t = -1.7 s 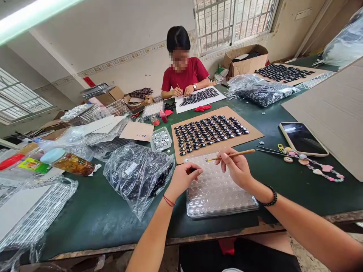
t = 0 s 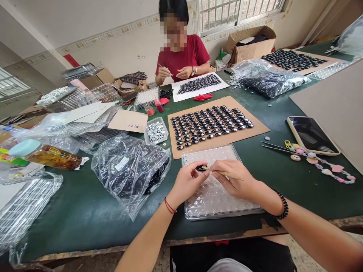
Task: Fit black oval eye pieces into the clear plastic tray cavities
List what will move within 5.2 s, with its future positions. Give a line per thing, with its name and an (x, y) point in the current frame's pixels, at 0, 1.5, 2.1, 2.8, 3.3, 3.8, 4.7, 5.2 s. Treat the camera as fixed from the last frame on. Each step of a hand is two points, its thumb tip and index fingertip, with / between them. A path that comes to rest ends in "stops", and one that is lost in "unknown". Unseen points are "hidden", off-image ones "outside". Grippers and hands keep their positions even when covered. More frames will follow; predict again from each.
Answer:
wooden picker stick with yellow tip: (226, 174) (212, 161) (216, 159) (214, 162) (221, 152) (218, 157) (221, 154) (251, 100)
black oval eye piece: (201, 168) (206, 170) (209, 172) (210, 174) (209, 162) (208, 166) (209, 163) (236, 106)
black oval eye piece: hidden hidden hidden hidden (178, 178) (196, 191) (187, 189) (203, 188)
left hand: (209, 172)/(208, 165) (205, 170)/(206, 160) (204, 170)/(208, 163) (206, 174)/(211, 167) (183, 158)/(185, 157) (192, 165)/(189, 159) (192, 197)/(192, 190) (216, 190)/(220, 193)
right hand: (214, 173)/(212, 176) (208, 171)/(207, 170) (210, 165)/(208, 172) (212, 173)/(210, 174) (211, 164)/(210, 162) (211, 167)/(209, 165) (212, 164)/(210, 162) (238, 112)/(235, 111)

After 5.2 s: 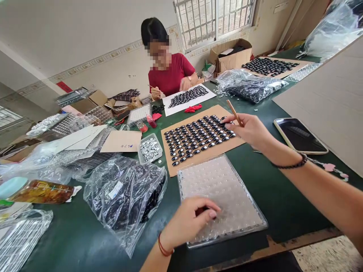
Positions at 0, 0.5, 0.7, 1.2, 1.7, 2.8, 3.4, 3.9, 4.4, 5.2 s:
wooden picker stick with yellow tip: (235, 114) (224, 108) (224, 111) (212, 112) (180, 159) (212, 182) (221, 185) (221, 187) (224, 182) (233, 166)
black oval eye piece: (223, 120) (225, 115) (223, 116) (211, 119) hidden hidden hidden hidden hidden hidden
black oval eye piece: (202, 211) (207, 202) (200, 197) (197, 200) (193, 202) hidden (188, 194) (186, 192) (179, 189) (186, 193)
small silver disc: hidden hidden hidden hidden hidden hidden (204, 191) (203, 190) (204, 189) (207, 181)
left hand: (215, 212)/(220, 214) (210, 202)/(217, 204) (205, 197)/(215, 201) (199, 188)/(205, 200) (202, 202)/(204, 206) (203, 193)/(208, 183) (201, 190)/(199, 197) (198, 189)/(196, 196) (192, 184)/(191, 189) (201, 188)/(200, 191)
right hand: (225, 126)/(223, 124) (227, 113)/(225, 114) (224, 114)/(224, 115) (211, 116)/(211, 118) (174, 165)/(180, 167) (204, 190)/(206, 191) (209, 190)/(209, 193) (209, 192)/(210, 194) (210, 187)/(210, 191) (221, 167)/(217, 177)

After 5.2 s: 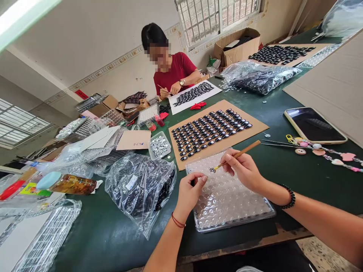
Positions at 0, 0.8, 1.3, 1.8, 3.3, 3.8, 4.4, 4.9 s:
wooden picker stick with yellow tip: (238, 155) (229, 164) (225, 164) (225, 160) (222, 164) (223, 162) (224, 162) (227, 161)
black oval eye piece: (193, 182) (198, 185) (202, 192) (204, 195) (191, 173) (198, 179) (200, 181) (207, 183)
small silver disc: (212, 170) (210, 181) (216, 188) (222, 175) (213, 187) (214, 185) (214, 185) (212, 182)
left hand: (208, 177)/(207, 181) (210, 180)/(212, 182) (218, 190)/(217, 187) (218, 192)/(222, 195) (191, 173)/(193, 165) (201, 173)/(201, 176) (211, 181)/(207, 182) (217, 188)/(213, 179)
right hand: (225, 156)/(222, 166) (218, 166)/(218, 176) (218, 159)/(221, 170) (219, 156)/(222, 165) (213, 163)/(216, 173) (215, 160)/(218, 171) (217, 160)/(219, 171) (218, 160)/(218, 172)

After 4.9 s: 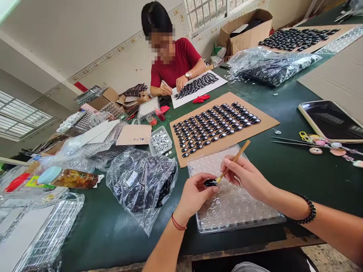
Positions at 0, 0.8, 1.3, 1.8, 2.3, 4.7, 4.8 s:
wooden picker stick with yellow tip: (234, 161) (235, 184) (233, 187) (233, 197) (237, 158) (240, 90) (242, 87)
black oval eye piece: (210, 183) (211, 183) (212, 184) (212, 182) (204, 175) (232, 102) (232, 102)
left hand: (221, 189)/(217, 179) (221, 187)/(221, 179) (219, 187)/(220, 180) (215, 188)/(219, 181) (214, 179)/(212, 174) (168, 164)/(170, 161) (177, 163)/(179, 161)
right hand: (224, 160)/(223, 172) (220, 184)/(223, 190) (219, 187)/(221, 193) (217, 195)/(218, 199) (228, 154)/(236, 172) (236, 93)/(239, 96) (237, 89)/(236, 97)

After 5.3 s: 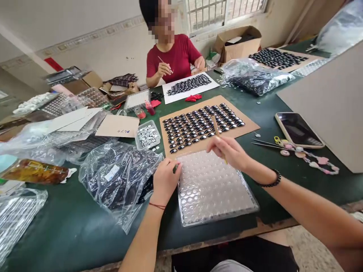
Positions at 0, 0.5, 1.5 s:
wooden picker stick with yellow tip: (220, 138) (222, 155) (220, 174)
black oval eye piece: (175, 168) (173, 166) (188, 177)
left hand: (179, 165)/(180, 165) (184, 163)/(179, 166) (200, 175)/(197, 171)
right hand: (215, 140)/(210, 154) (218, 153)/(212, 170) (207, 175)/(203, 177)

